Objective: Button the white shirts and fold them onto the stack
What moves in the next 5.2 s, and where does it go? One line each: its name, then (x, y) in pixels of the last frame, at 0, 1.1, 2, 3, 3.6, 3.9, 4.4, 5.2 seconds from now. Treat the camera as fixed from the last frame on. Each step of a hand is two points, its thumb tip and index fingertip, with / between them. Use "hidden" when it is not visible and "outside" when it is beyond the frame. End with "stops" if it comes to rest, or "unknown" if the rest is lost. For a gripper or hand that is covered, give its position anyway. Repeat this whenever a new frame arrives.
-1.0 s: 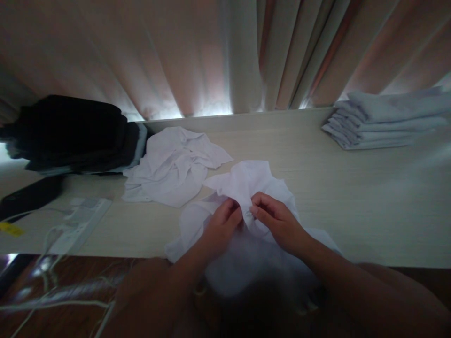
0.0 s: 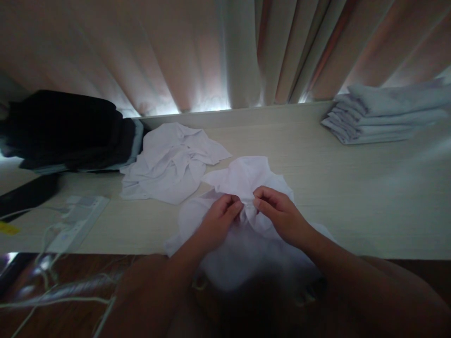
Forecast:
left hand: (240, 202)/(240, 210) (211, 182)/(216, 176) (224, 192)/(225, 191) (240, 204)/(235, 203) (243, 204)/(240, 206) (243, 204)/(240, 206) (244, 204)/(243, 207) (248, 208)/(248, 204)
right hand: (253, 200)/(258, 208) (264, 208)/(276, 215) (248, 203)/(258, 203) (247, 207)/(247, 204) (253, 213)/(246, 207) (257, 216)/(246, 209) (257, 217)/(244, 210) (249, 206)/(246, 202)

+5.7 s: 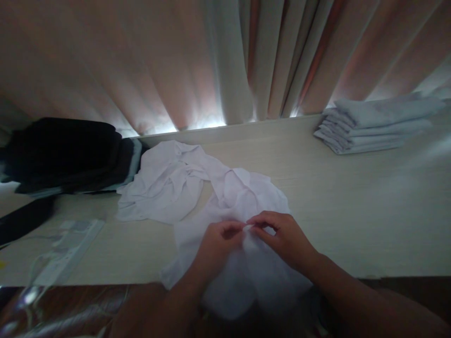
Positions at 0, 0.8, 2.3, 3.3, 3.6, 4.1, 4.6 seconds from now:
left hand: (246, 234)/(249, 229) (250, 223)/(250, 225) (255, 217)/(249, 216) (245, 206)/(243, 210) (242, 204)/(239, 210) (244, 210)/(242, 219) (243, 206)/(243, 216)
right hand: (251, 228)/(246, 228) (255, 223)/(252, 224) (254, 213)/(253, 211) (249, 211)/(253, 219) stops

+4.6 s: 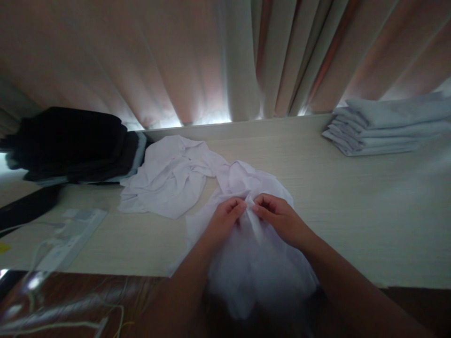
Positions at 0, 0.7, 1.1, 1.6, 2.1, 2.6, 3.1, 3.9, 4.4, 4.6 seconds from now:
left hand: (247, 203)/(246, 213) (246, 208)/(239, 225) (250, 241)/(243, 242) (243, 208)/(243, 209) (242, 206)/(238, 213) (245, 209)/(242, 214) stops
right hand: (253, 206)/(258, 214) (261, 194)/(266, 204) (266, 187)/(270, 197) (268, 184)/(267, 188) (269, 237)/(280, 241) (256, 211)/(260, 213) (252, 217)/(252, 215) (251, 215)/(252, 214) (251, 217)/(257, 223) (252, 218)/(256, 224)

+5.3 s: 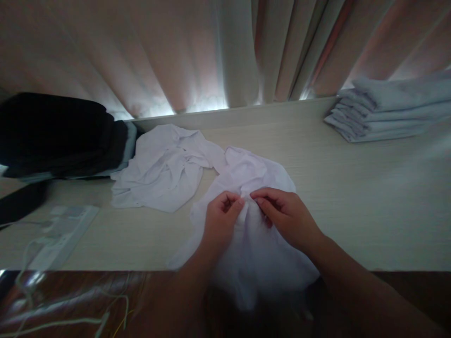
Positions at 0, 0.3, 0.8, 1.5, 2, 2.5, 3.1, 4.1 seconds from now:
left hand: (243, 200)/(242, 206) (245, 200)/(243, 207) (246, 201)/(244, 208) (246, 203)/(243, 210) (247, 204)/(244, 210) (249, 209)/(244, 214) (255, 218)/(246, 221) (250, 211)/(248, 215)
right hand: (258, 200)/(248, 200) (255, 203)/(250, 201) (254, 203)/(250, 204) (253, 206)/(250, 207) (253, 208)/(251, 208) (255, 213)/(252, 212) (260, 223)/(253, 219) (258, 218)/(256, 215)

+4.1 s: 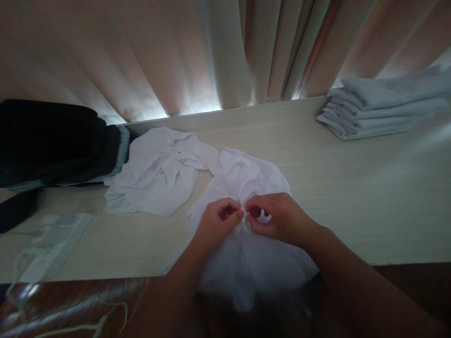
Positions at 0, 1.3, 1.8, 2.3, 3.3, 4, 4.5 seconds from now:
left hand: (244, 212)/(242, 216) (243, 212)/(240, 215) (242, 209)/(237, 216) (238, 206)/(236, 209) (242, 238)/(240, 240) (231, 208)/(237, 211) (232, 213)/(237, 210)
right hand: (253, 219)/(251, 216) (247, 216)/(246, 212) (245, 209)/(246, 208) (246, 211)/(250, 214) (252, 196)/(256, 201) (262, 242)/(280, 237) (252, 218)/(262, 230)

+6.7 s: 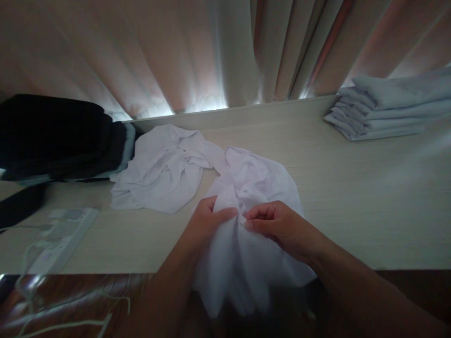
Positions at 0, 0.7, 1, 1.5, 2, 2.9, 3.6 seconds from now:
right hand: (245, 224)/(246, 227) (250, 209)/(252, 210) (247, 215)/(246, 214) (249, 212)/(249, 212) (248, 214)/(248, 214) (249, 210)/(244, 210) (247, 212)/(245, 209)

